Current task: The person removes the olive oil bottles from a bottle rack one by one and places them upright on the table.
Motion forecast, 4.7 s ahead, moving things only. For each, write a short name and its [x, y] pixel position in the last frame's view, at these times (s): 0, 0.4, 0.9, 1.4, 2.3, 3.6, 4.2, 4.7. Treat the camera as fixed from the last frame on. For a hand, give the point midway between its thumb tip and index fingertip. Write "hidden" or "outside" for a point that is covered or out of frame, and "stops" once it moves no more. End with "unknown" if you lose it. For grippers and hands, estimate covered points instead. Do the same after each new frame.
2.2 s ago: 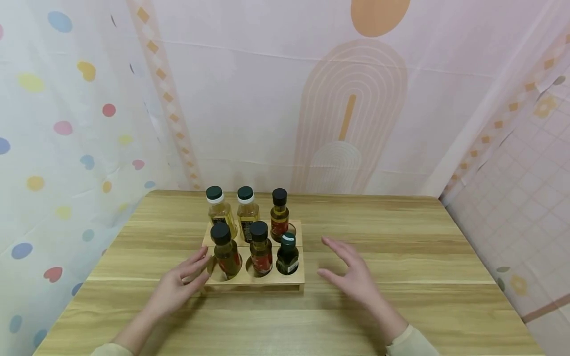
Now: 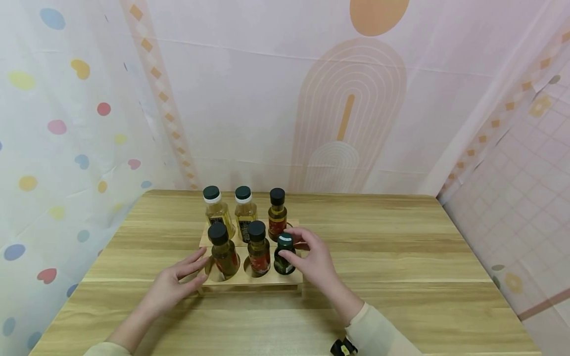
small dark green olive oil bottle: [284, 256] [285, 255] [299, 245] [353, 232] [392, 227] stops
right hand: [268, 242] [271, 240] [290, 229] [344, 216] [385, 210] [386, 210] [382, 220] [362, 227]

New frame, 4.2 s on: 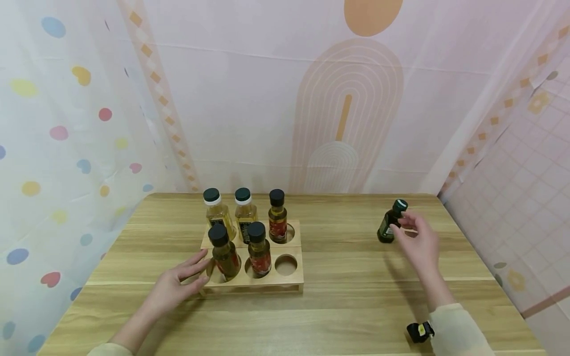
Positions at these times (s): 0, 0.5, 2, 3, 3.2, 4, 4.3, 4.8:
right hand: [382, 219] [362, 226] [276, 241] [247, 233] [244, 232] [242, 231] [243, 233] [252, 221]

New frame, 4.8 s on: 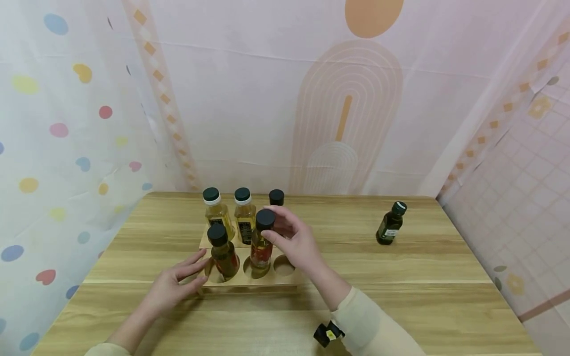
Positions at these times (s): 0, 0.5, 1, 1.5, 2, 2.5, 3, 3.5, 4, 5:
red-labelled olive oil bottle with black cap: [262, 242] [281, 238] [320, 233] [358, 238] [385, 241] [400, 238] [403, 237] stops
right hand: [251, 220] [273, 214] [315, 212] [355, 216] [383, 218] [398, 216] [401, 215] [401, 214] [406, 218] [385, 231]

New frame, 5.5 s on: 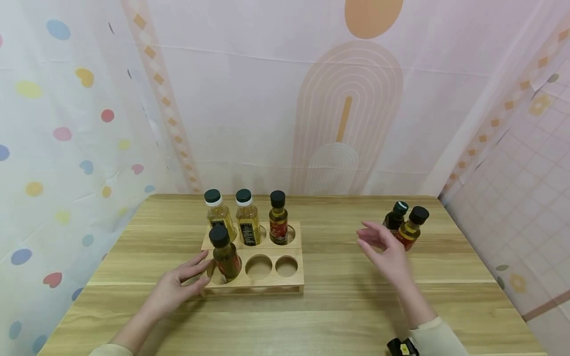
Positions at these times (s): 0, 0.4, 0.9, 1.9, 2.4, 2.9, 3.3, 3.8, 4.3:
right hand: [345, 231] [316, 234] [281, 241] [224, 242] [210, 239] [206, 235] [205, 234] [205, 236] [211, 222]

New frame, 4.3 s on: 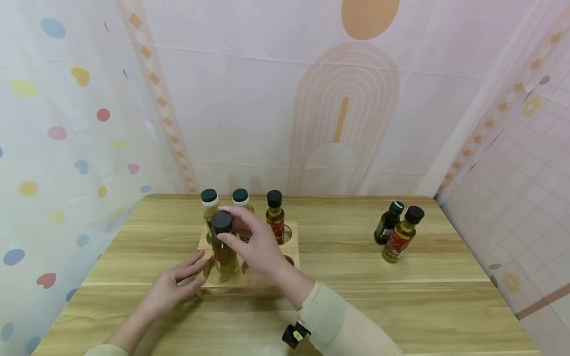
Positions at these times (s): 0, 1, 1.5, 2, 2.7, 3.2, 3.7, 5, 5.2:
red-labelled olive oil bottle with black cap: [224, 246] [278, 244] [318, 240] [348, 248] [393, 252] [408, 256] [413, 258] stops
right hand: [207, 222] [266, 219] [310, 217] [344, 224] [393, 229] [409, 233] [414, 235] stops

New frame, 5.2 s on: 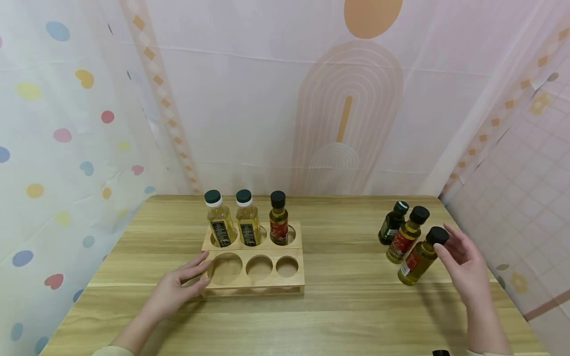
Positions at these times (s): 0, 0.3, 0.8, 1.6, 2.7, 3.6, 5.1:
right hand: [423, 232] [422, 227] [402, 220] [336, 215] [284, 208] [265, 200] [266, 196]

